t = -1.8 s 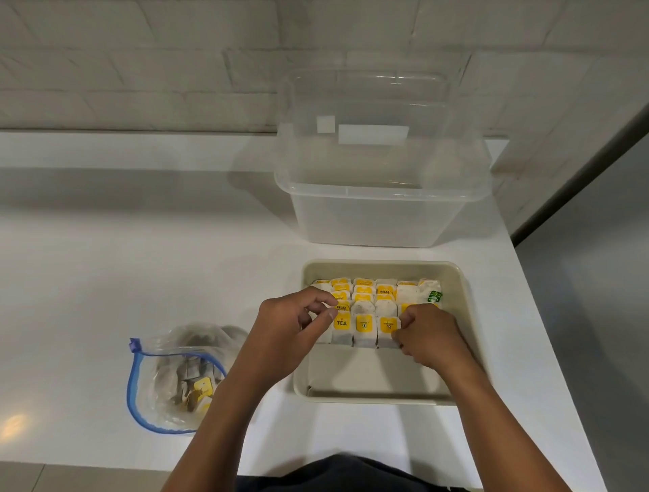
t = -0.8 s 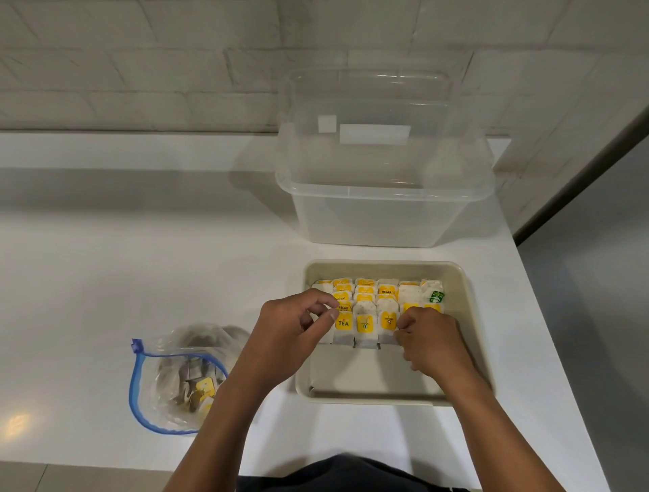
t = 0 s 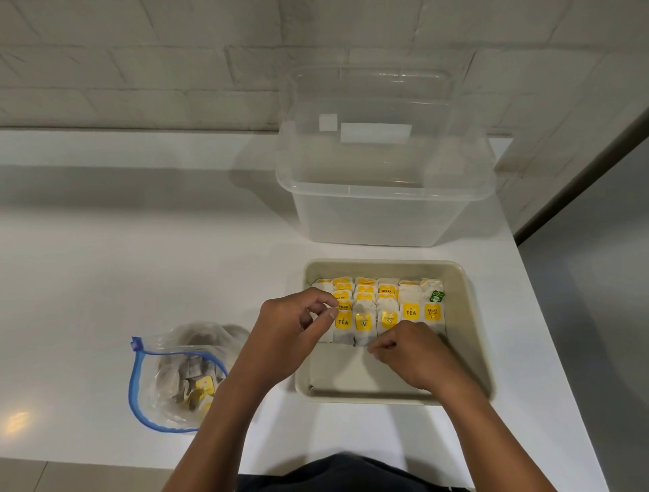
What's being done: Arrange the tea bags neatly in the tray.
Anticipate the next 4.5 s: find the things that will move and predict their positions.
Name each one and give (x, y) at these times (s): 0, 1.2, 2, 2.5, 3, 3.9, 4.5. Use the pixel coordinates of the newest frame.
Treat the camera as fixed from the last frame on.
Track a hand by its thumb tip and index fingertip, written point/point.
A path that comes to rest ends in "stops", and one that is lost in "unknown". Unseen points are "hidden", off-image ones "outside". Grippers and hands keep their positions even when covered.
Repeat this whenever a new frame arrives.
clear zip bag with blue seal: (185, 377) (185, 377) (190, 387) (192, 388) (178, 396) (199, 385) (194, 385)
tea bag with yellow tag: hidden hidden hidden hidden (178, 397) (154, 388) (151, 390)
left hand: (334, 312)/(337, 308) (171, 377)/(173, 376) (163, 410)/(195, 378) (173, 412)/(191, 377) (179, 413)/(184, 374) (148, 380)/(154, 375) (146, 382)/(158, 369)
right hand: (374, 348)/(368, 352) (185, 373)/(176, 383) (202, 413)/(206, 395) (201, 401)/(202, 393) (197, 388)/(191, 396) (210, 389)/(210, 368) (201, 388)/(202, 390)

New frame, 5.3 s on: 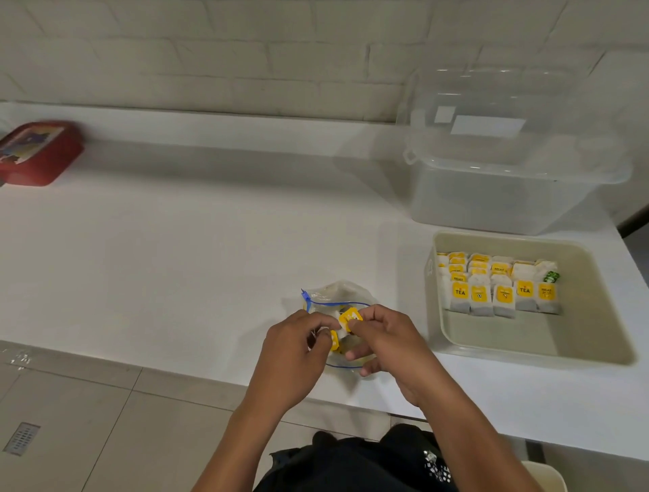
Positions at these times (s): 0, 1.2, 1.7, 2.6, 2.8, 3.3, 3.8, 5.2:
tea bag with yellow tag: (333, 340) (376, 307) (468, 290) (504, 295) (501, 311) (484, 293) (486, 294) (556, 309)
tea bag with yellow tag: (351, 320) (412, 315) (499, 301) (541, 322) (534, 324) (529, 305) stops
left hand: (327, 331)/(343, 329) (399, 303)/(399, 306) (491, 282)/(493, 282) (527, 297)/(522, 290) (519, 306)/(511, 292) (494, 294)/(499, 292) (488, 292)/(501, 289) (562, 297)/(567, 296)
right hand: (348, 321)/(345, 323) (408, 309)/(414, 313) (497, 293)/(509, 299) (548, 319)/(555, 319) (549, 311)/(538, 315) (554, 296)/(545, 294) (552, 287)/(543, 283) (543, 326)/(554, 350)

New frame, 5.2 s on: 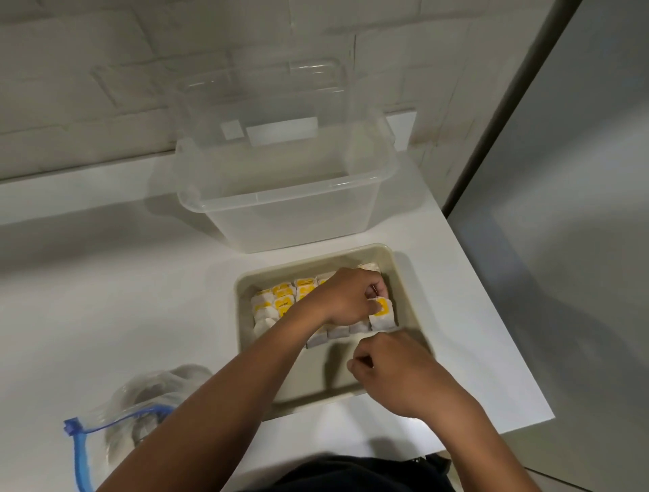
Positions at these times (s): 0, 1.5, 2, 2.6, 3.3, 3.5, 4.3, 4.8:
clear zip bag with blue seal: (132, 421) (132, 421) (132, 421) (132, 421) (141, 439) (141, 440) (135, 445) (119, 453)
left hand: (379, 303)/(385, 299) (341, 285)/(336, 283) (280, 314)/(274, 311) (139, 416)/(136, 412) (115, 479)/(130, 441) (113, 481)/(125, 446) outside/(126, 455) (129, 487)/(127, 452)
right hand: (352, 355)/(368, 376) (363, 332)/(369, 328) (300, 334)/(301, 321) (155, 409)/(169, 391) (168, 443)/(166, 435) (166, 448)/(171, 425) (165, 444)/(164, 445) (125, 463)/(139, 441)

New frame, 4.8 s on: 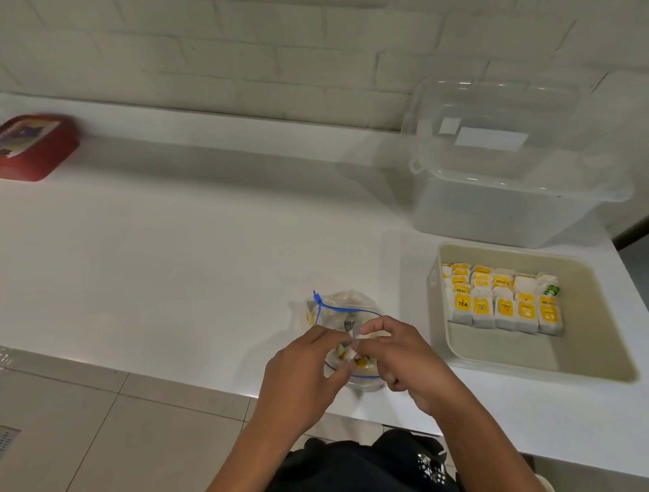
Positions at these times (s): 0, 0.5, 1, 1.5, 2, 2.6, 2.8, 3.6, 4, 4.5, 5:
plain white tea bag: (348, 352) (325, 341) (320, 346) (325, 345) (329, 344) (325, 340) (328, 336) (384, 309) (457, 302) (464, 293) (452, 286)
tea bag with yellow tag: hidden hidden (342, 364) (351, 359) (353, 358) (351, 350) (352, 345) (427, 307) (501, 299) (500, 300) (463, 318)
left hand: (353, 362)/(352, 337) (317, 338)/(319, 340) (314, 343)/(318, 346) (318, 345)/(323, 346) (321, 342)/(324, 343) (319, 338)/(319, 342) (319, 333)/(318, 337) (376, 308)/(382, 301) (450, 299)/(442, 276) (453, 289)/(456, 268) (441, 284)/(448, 268)
right hand: (355, 343)/(359, 334) (357, 348)/(342, 342) (355, 352)/(339, 354) (347, 357)/(338, 357) (348, 361)/(337, 354) (350, 347)/(354, 348) (357, 341)/(357, 340) (417, 298)/(417, 295) (479, 290)/(485, 285) (484, 298)/(486, 296) (450, 320)/(456, 322)

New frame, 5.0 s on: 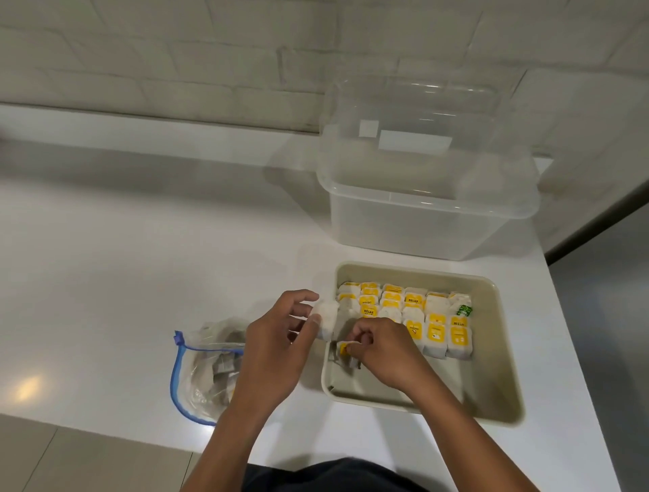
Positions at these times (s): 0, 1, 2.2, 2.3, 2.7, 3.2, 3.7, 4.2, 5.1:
plain white tea bag: (326, 319) (328, 321) (336, 317) (347, 318) (373, 326) (375, 363) (372, 344) (372, 343) (368, 355)
tea bag with yellow tag: (346, 351) (344, 336) stops
left hand: (317, 316)/(321, 299) (318, 316)/(324, 304) (328, 315)/(333, 301) (336, 316)/(339, 298) (362, 322)/(361, 295) (337, 315)/(341, 299) (333, 317)/(339, 308) stops
right hand: (348, 347)/(350, 350) (357, 363)/(346, 368) (367, 355)/(361, 367) (371, 339)/(362, 349) (382, 314)/(374, 315) (373, 353)/(377, 359) (378, 335)/(379, 344) (380, 328)/(379, 337) (372, 362)/(371, 358)

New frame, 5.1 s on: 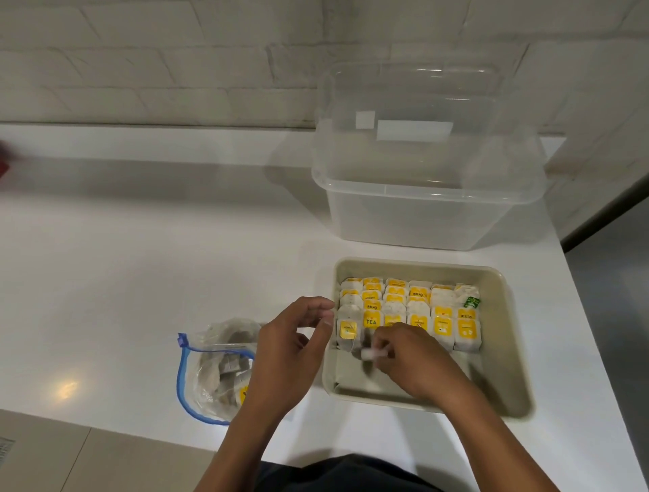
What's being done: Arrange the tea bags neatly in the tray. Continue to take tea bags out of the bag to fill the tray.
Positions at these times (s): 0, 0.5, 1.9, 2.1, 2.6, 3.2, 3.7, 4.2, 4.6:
clear zip bag with blue seal: (218, 371) (218, 371) (218, 371) (218, 371) (218, 371) (218, 371) (218, 371) (234, 370) (244, 369)
plain white tea bag: (371, 351) (372, 344) (370, 337) stops
left hand: (326, 316)/(334, 309) (323, 321)/(331, 312) (326, 330)/(336, 312) (326, 328)/(334, 310) (327, 329)/(339, 314) (300, 335)/(302, 325) (200, 364)/(201, 350) (227, 376)/(240, 359) (243, 387)/(249, 367)
right hand: (376, 358)/(375, 354) (377, 337)/(379, 336) (383, 337)/(370, 325) (379, 338)/(368, 326) (379, 335)/(368, 323) (327, 329)/(317, 319) (233, 368)/(224, 358) (263, 379)/(254, 349) (261, 380)/(269, 351)

